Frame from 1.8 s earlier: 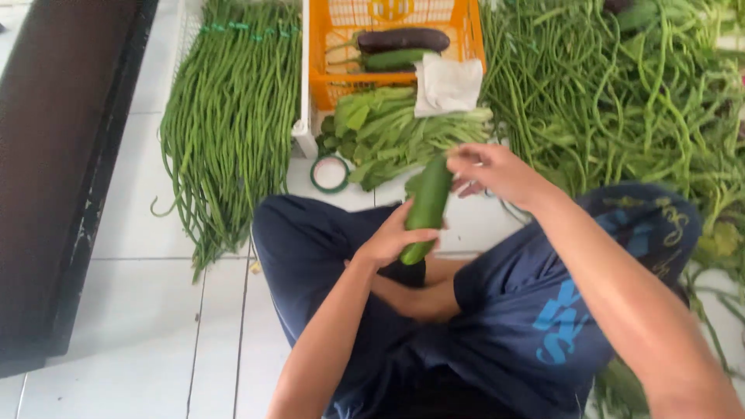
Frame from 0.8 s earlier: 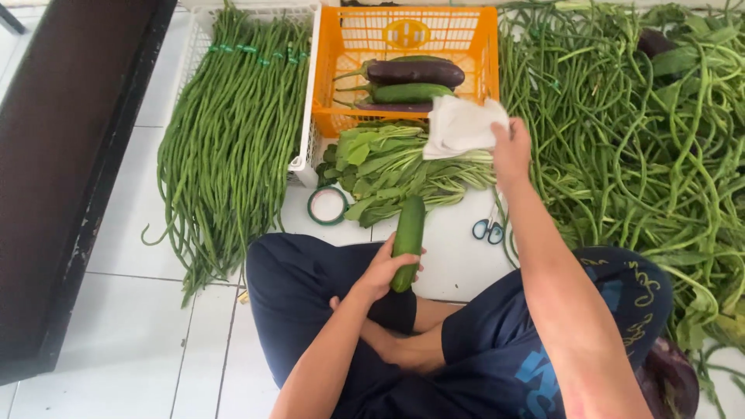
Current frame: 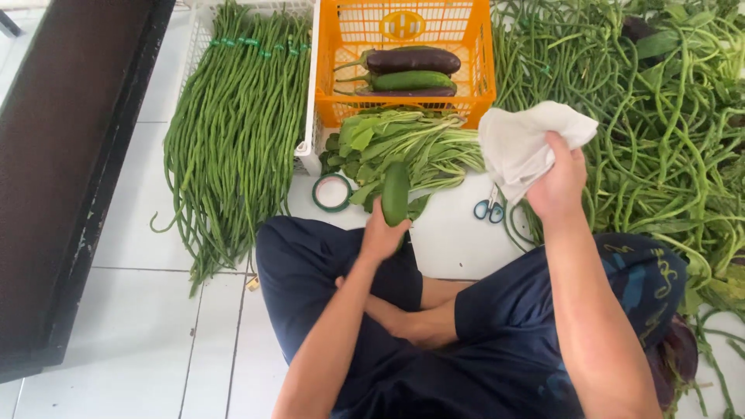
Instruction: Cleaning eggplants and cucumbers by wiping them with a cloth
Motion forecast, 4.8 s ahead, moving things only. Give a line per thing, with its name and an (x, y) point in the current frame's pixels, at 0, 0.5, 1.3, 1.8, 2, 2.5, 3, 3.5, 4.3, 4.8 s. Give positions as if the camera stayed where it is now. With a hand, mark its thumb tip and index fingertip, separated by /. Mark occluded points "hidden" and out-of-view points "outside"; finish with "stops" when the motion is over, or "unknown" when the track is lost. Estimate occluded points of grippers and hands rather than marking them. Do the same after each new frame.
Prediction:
green cucumber: (395, 198) (419, 232) (409, 182) (406, 222) (383, 191) (418, 219) (419, 220) (392, 192) (401, 190) (423, 221)
white cloth: (530, 144) (543, 144) (406, 212) (422, 191) (392, 212) (438, 188) (442, 181) (410, 209) (413, 209) (447, 190)
left hand: (412, 221)/(389, 197) (421, 251)/(415, 226) (414, 197)/(421, 198) (403, 202)/(412, 197) (381, 201)/(393, 200) (426, 214)/(418, 194) (423, 213)/(416, 192) (395, 194)/(395, 193) (400, 192)/(413, 195) (431, 209)/(429, 205)
right hand: (546, 131)/(555, 118) (558, 134)/(564, 119) (389, 252)/(390, 212) (407, 228)/(407, 194) (381, 251)/(381, 218) (425, 211)/(437, 179) (430, 201)/(432, 176) (398, 235)/(397, 205) (399, 236)/(403, 204) (439, 198)/(440, 179)

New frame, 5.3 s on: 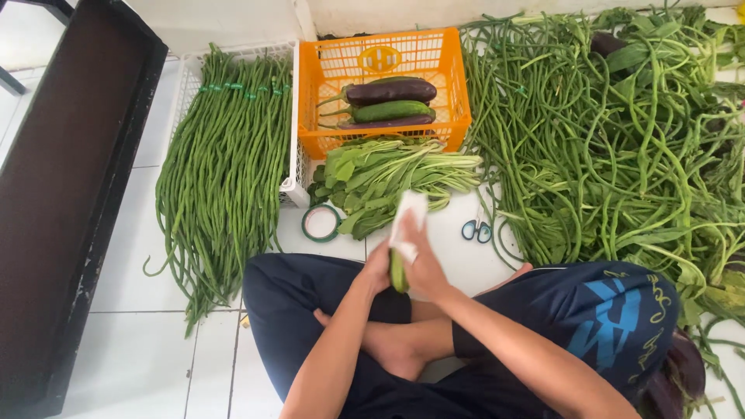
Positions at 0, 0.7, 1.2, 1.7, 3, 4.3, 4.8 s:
green cucumber: (399, 250) (378, 223) (399, 249) (400, 243) (371, 229) (414, 259) (404, 259)
white cloth: (409, 223) (392, 238) (412, 222) (406, 231) (387, 245) (425, 220) (417, 222)
left hand: (397, 233)/(407, 236) (374, 219)/(382, 224) (395, 225)/(405, 235) (398, 223)/(407, 230) (363, 217)/(382, 230) (416, 241)/(419, 243) (398, 232)/(407, 244)
right hand: (403, 246)/(403, 218) (383, 266)/(379, 234) (400, 242)/(404, 210) (396, 254)/(401, 222) (378, 279)/(375, 245) (443, 220)/(443, 230) (409, 240)/(406, 219)

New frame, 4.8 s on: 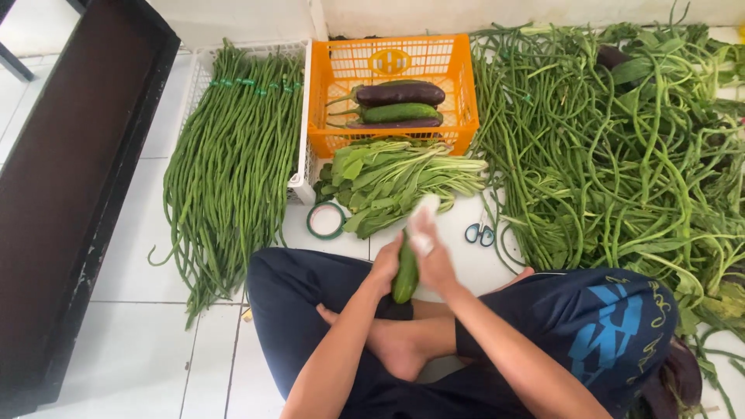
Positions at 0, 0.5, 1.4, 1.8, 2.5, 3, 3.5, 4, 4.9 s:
green cucumber: (407, 260) (410, 263) (405, 257) (368, 229) (366, 227) (383, 233) (416, 266) (365, 231) (366, 227)
white cloth: (423, 222) (423, 217) (409, 228) (386, 243) (387, 242) (411, 263) (428, 219) (386, 245) (388, 244)
left hand: (402, 232)/(411, 245) (405, 233)/(415, 249) (395, 228)/(408, 234) (352, 221)/(353, 225) (362, 211)/(373, 225) (368, 210)/(360, 214) (419, 246)/(420, 235) (350, 214)/(368, 219) (355, 217)/(372, 218)
right hand: (414, 240)/(412, 219) (416, 236)/(424, 209) (401, 248)/(406, 227) (383, 273)/(383, 241) (383, 277)/(384, 241) (406, 241)/(408, 248) (417, 241)/(418, 215) (377, 281)/(377, 247) (379, 282)/(377, 247)

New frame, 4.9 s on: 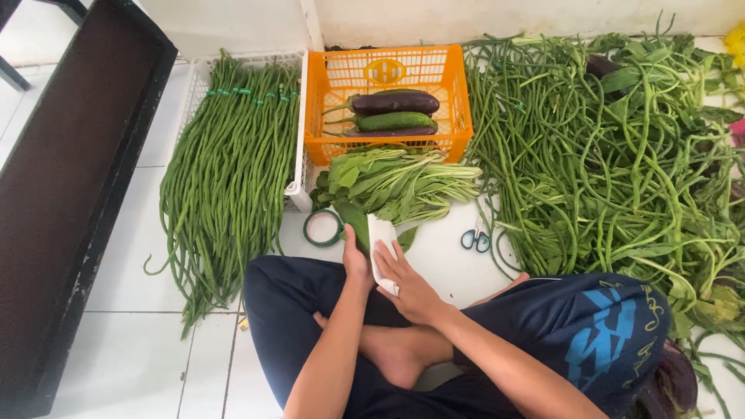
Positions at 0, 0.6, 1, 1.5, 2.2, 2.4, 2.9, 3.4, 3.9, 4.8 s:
green cucumber: (361, 234) (376, 236) (406, 268) (373, 239) (390, 242) (390, 243) (388, 251) (397, 254) (398, 255) (408, 263)
white cloth: (383, 250) (392, 240) (423, 224) (386, 246) (439, 232) (446, 223) (390, 239) (404, 229) (412, 224) (427, 230)
left hand: (350, 224)/(366, 224) (373, 220)/(382, 219) (409, 236)/(414, 233) (367, 221)/(363, 216) (379, 223)/(386, 224) (379, 224)/(387, 224) (387, 236)/(381, 226) (400, 238)/(386, 219) (405, 246)/(400, 229) (416, 252)/(410, 235)
right hand: (374, 288)/(372, 253) (383, 275)/(384, 240) (409, 250)/(410, 221) (381, 279)/(381, 243) (452, 221)/(443, 214) (460, 221)/(454, 214) (394, 268)/(393, 237) (403, 256)/(408, 228) (412, 250)/(415, 222) (429, 238)/(426, 217)

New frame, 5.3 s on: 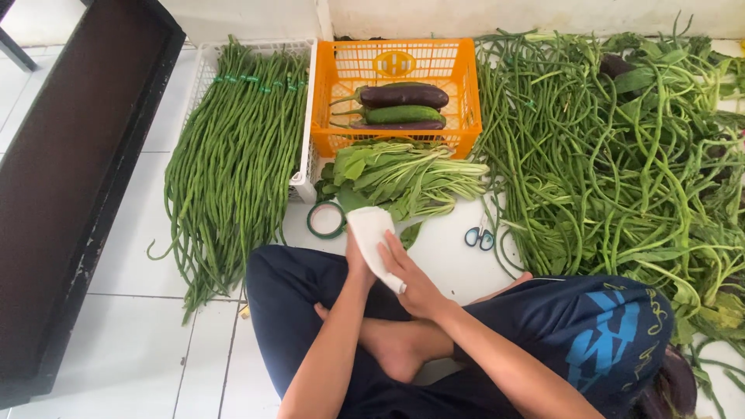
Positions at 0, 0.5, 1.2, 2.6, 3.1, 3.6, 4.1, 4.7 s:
green cucumber: (367, 229) (392, 247) (397, 252) (400, 252) (383, 244) (367, 227) (411, 257) (363, 230)
white cloth: (374, 243) (397, 230) (404, 229) (402, 231) (391, 234) (378, 243) (427, 219) (372, 247)
left hand: (363, 222)/(381, 226) (377, 221)/(395, 222) (383, 220)/(402, 229) (389, 229)/(395, 227) (381, 229)/(376, 222) (353, 217)/(361, 218) (412, 235)/(415, 236) (353, 220)/(363, 220)
right hand: (385, 283)/(379, 243) (395, 262)/(397, 229) (398, 259)/(405, 224) (401, 260)/(404, 227) (390, 266)/(392, 234) (383, 280)/(380, 244) (418, 238)/(425, 211) (380, 283)/(377, 247)

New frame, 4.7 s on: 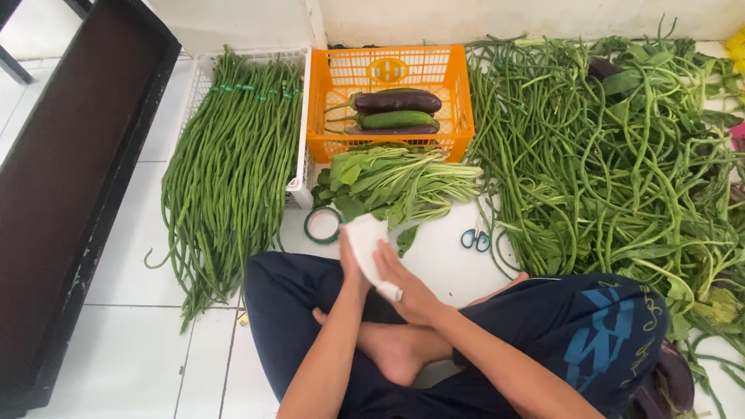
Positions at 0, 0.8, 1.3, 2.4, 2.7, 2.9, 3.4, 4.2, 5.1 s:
green cucumber: (361, 235) (357, 229) (402, 256) (377, 237) (414, 265) (400, 250) (413, 264) (413, 263) (382, 239)
white cloth: (370, 251) (368, 256) (415, 228) (379, 247) (435, 221) (411, 226) (434, 221) (432, 219) (387, 240)
left hand: (351, 225)/(361, 225) (351, 223)/(354, 220) (402, 237)/(401, 233) (375, 229)/(378, 224) (419, 250)/(416, 241) (396, 233)/(398, 228) (422, 252)/(416, 236) (422, 252)/(416, 242) (376, 226)/(380, 222)
right hand: (378, 287)/(375, 251) (370, 297)/(368, 261) (407, 253)/(413, 220) (385, 285)/(381, 249) (435, 232)/(439, 210) (410, 251)/(411, 224) (425, 228)/(431, 213) (426, 228)/(429, 211) (385, 278)/(387, 242)

